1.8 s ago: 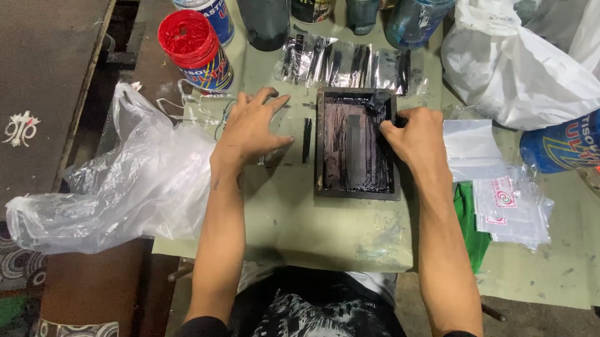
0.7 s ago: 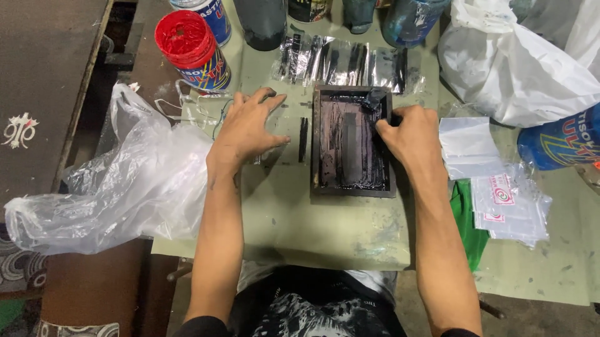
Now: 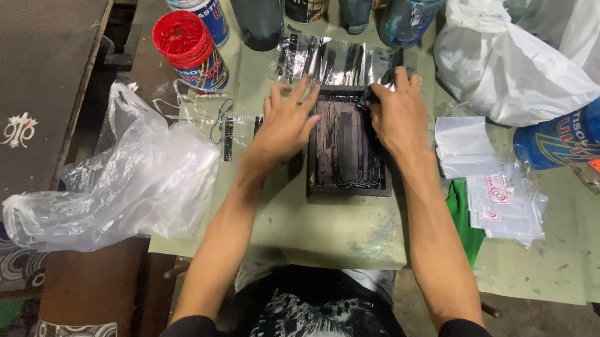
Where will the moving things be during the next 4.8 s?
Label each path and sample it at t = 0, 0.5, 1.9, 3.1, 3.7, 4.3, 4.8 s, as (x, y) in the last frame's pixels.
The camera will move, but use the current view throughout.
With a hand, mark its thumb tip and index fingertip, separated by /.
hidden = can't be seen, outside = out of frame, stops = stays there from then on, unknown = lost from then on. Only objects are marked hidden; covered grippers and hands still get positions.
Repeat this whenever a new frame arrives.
small ink-covered squeegee: (367, 98) (369, 98) (358, 101) (350, 111) (350, 135) (349, 133) (354, 162)
left hand: (317, 116)/(319, 91) (318, 117)/(314, 93) (317, 115)/(314, 91) (318, 102)/(318, 86) (313, 104)/(320, 87) stops
right hand: (372, 105)/(373, 93) (371, 100)/(373, 102) (359, 102)/(358, 91) (351, 113)/(347, 113) (364, 146)/(354, 147) (358, 139)/(346, 141) (362, 168)/(352, 166)

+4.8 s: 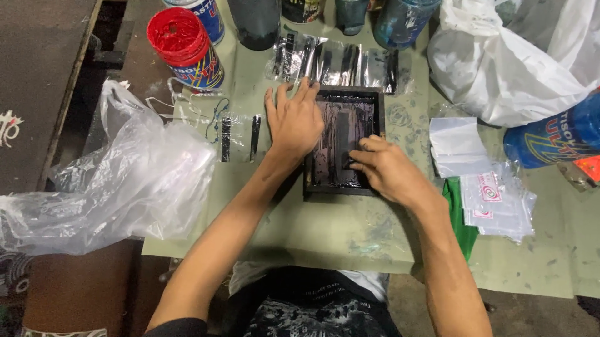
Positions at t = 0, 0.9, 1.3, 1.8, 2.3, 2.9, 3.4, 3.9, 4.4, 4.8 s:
small ink-covered squeegee: (352, 161) (347, 108) (347, 163) (349, 154) (346, 105) (347, 170) (345, 146) (348, 113) (347, 167) (355, 117)
right hand: (360, 167)/(349, 165) (346, 112)/(343, 113) (356, 160)/(347, 164) (352, 161)/(347, 162) (346, 104)/(347, 113) (351, 168)/(351, 178) (349, 152)/(341, 149) (346, 118)/(346, 117) (349, 166)/(346, 173) (358, 115)/(352, 102)

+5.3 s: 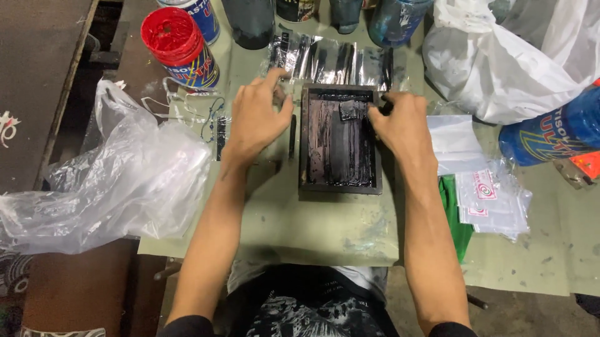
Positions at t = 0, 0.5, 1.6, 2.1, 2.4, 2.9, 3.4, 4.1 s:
wooden screen printing frame: (340, 139) (371, 124) (325, 208) stops
clear plastic sheet with black stripes: (281, 139) (280, 139) (278, 137) (279, 133) (292, 125) (327, 70) (334, 63) (334, 67)
left hand: (287, 101)/(289, 79) (270, 130)/(276, 94) (270, 115)/(275, 104) (276, 116)/(277, 114) (282, 114)/(286, 91) (302, 49)/(324, 30) (300, 27)/(321, 20) (299, 42)/(309, 36)
right hand: (364, 114)/(378, 103) (400, 89)/(403, 86) (303, 171)/(298, 162) (317, 123)/(309, 101) (338, 114)/(328, 100) (381, 58)/(387, 65) (388, 52)/(397, 41) (395, 67)/(404, 49)

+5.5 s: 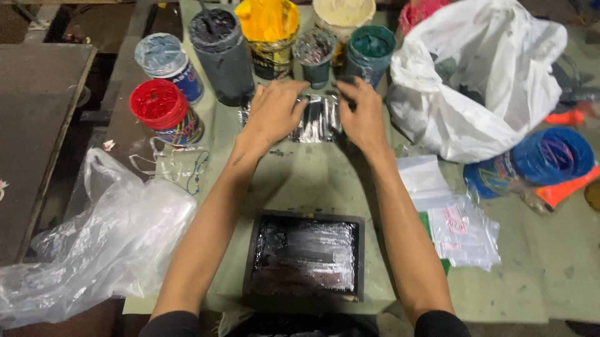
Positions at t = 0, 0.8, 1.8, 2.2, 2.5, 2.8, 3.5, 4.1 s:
blank clear plastic sheet: hidden (426, 180) (443, 168) (470, 156) (455, 145) (441, 142) (374, 100) (334, 87)
second transparent plastic sheet: hidden hidden (442, 177) (460, 170) (453, 168) (447, 167) (480, 181) (475, 186)
left hand: (306, 99)/(309, 85) (407, 180)/(409, 184) (447, 164)/(445, 157) (474, 125)/(469, 136) (444, 99)/(438, 114) (423, 95)/(407, 120) (372, 56)/(377, 65) (304, 34)/(307, 57)
right hand: (342, 98)/(336, 83) (501, 112)/(509, 96) (491, 133)/(498, 117) (525, 150)/(517, 129) (522, 147)/(502, 130) (506, 138)/(492, 126) (576, 157)/(551, 165) (536, 153)/(540, 147)

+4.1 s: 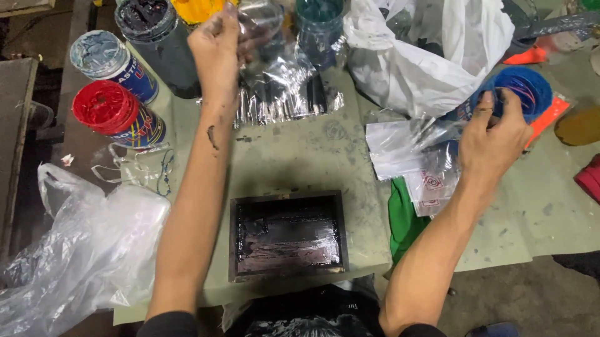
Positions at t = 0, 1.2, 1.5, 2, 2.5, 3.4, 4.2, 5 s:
blank clear plastic sheet: (277, 61) (367, 81) (396, 84) (407, 87) (396, 95) (332, 136) (282, 160) (277, 158)
second transparent plastic sheet: (439, 140) (419, 164) hidden hidden hidden hidden hidden hidden
left hand: (230, 7)/(243, 33) (358, 41)/(361, 62) (369, 44)/(370, 47) (371, 57)/(376, 57) (394, 122)/(355, 42) (314, 179)/(290, 85) (230, 167)/(233, 121) (207, 158)/(211, 125)
right hand: (490, 97)/(495, 91) (436, 136)/(462, 94) (445, 93)/(468, 69) (434, 95)/(465, 78) (425, 91)/(463, 48) (364, 72)/(374, 16) (328, 113)/(344, 67) (340, 99)/(345, 75)

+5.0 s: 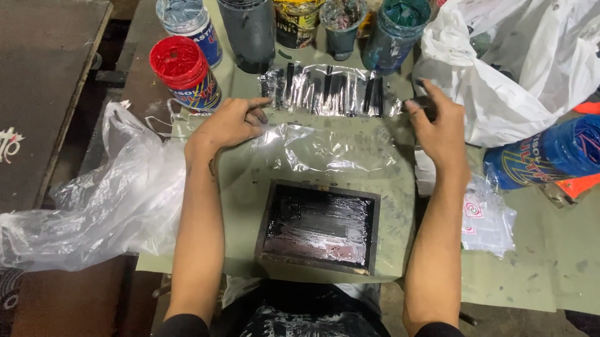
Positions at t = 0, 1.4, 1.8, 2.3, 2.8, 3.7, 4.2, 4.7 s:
blank clear plastic sheet: (328, 148) (343, 133) (345, 135) (355, 128) (357, 131) (336, 139) (332, 149) (322, 153)
left hand: (262, 132)/(271, 101) (316, 115)/(300, 57) (325, 114)/(299, 54) (343, 127)/(320, 71) (344, 119)/(329, 58) (279, 136)/(277, 89) (278, 135)/(271, 88) (261, 151)/(261, 110)
right hand: (407, 104)/(419, 82) (342, 116)/(347, 83) (355, 103)/(359, 79) (369, 95)/(390, 71) (369, 104)/(395, 67) (397, 133)/(411, 96) (397, 148)/(409, 112) (384, 150)/(393, 105)

